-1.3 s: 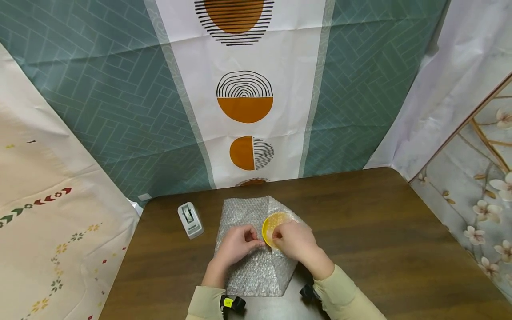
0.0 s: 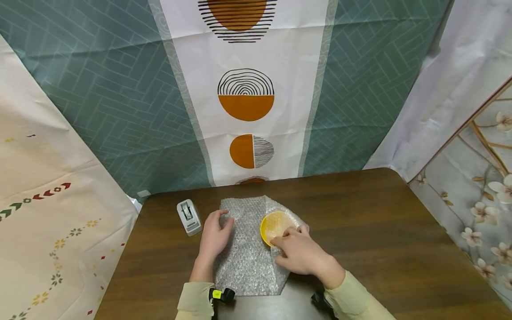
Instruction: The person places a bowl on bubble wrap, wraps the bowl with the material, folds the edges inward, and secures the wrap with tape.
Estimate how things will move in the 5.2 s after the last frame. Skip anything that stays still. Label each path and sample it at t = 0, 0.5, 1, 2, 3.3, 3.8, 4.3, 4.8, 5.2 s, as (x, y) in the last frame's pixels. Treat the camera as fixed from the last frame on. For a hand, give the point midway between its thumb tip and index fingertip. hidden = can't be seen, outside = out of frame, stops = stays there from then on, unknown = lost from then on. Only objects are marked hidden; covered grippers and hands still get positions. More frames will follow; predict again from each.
bubble wrap sheet: (256, 247) (256, 250) (255, 251) (255, 251) (261, 253) (265, 253) stops
left hand: (227, 215) (221, 216) (215, 212) (227, 213) (251, 224) (261, 228) (266, 231) (270, 235) (272, 235)
right hand: (272, 250) (274, 249) (275, 249) (275, 249) (274, 249) (273, 249) (273, 248) (274, 248) (285, 246)

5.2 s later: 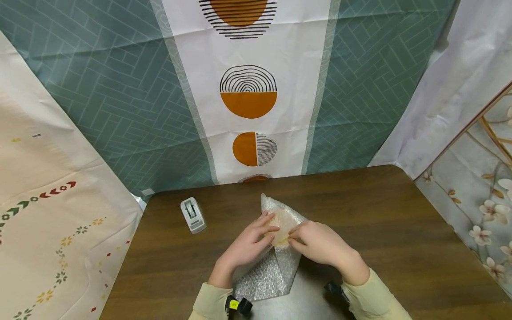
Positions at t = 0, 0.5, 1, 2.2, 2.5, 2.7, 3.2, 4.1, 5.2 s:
bubble wrap sheet: (271, 251) (272, 251) (271, 252) (264, 244) (263, 241) (262, 242) (262, 240) (271, 231) (276, 228)
left hand: (275, 233) (278, 237) (278, 243) (241, 230) (234, 239) (233, 240) (230, 226) (236, 229) (258, 220)
right hand: (288, 244) (284, 231) (284, 240) (272, 238) stops

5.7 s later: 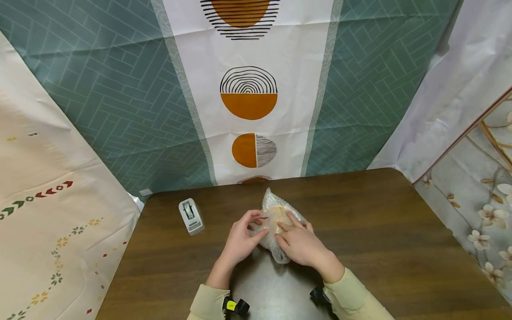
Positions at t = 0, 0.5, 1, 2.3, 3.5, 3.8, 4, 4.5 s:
left hand: (264, 224) (268, 224) (277, 238) (281, 247) (279, 244) (277, 241) (274, 238) (190, 211)
right hand: (272, 236) (275, 241) (283, 228) (277, 222) (279, 232) stops

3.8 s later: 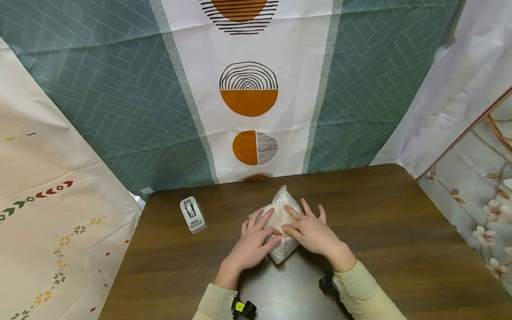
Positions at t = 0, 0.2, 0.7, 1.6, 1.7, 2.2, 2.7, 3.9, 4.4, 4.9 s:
left hand: (278, 239) (276, 235) (192, 209) (195, 222) (194, 221) (195, 220) (195, 222) (188, 217) stops

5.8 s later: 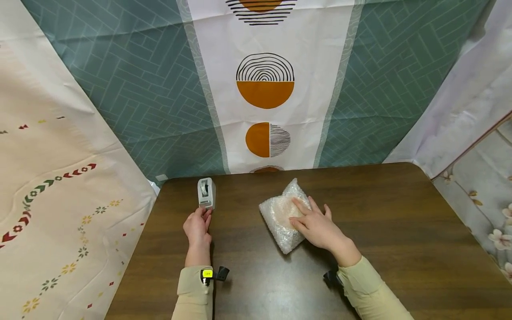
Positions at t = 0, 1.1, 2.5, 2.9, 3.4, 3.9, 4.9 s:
strip of clear tape: (204, 209) (204, 211) (258, 200) (287, 207) (292, 209) (291, 208) (296, 209)
left hand: (202, 207) (202, 215) (250, 205) (281, 211) (286, 211) stops

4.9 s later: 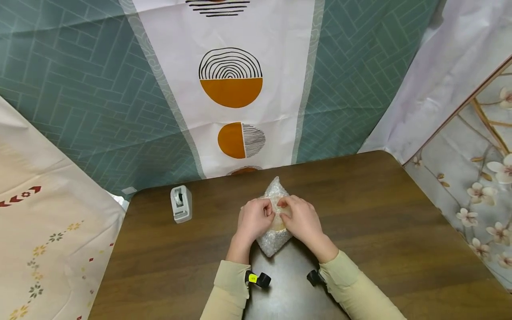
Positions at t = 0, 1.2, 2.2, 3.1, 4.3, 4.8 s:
left hand: (268, 216) (267, 215) (269, 214) (268, 213) (267, 207) (259, 200)
right hand: (278, 211) (278, 216) (282, 217) (284, 214) (286, 211) (287, 205)

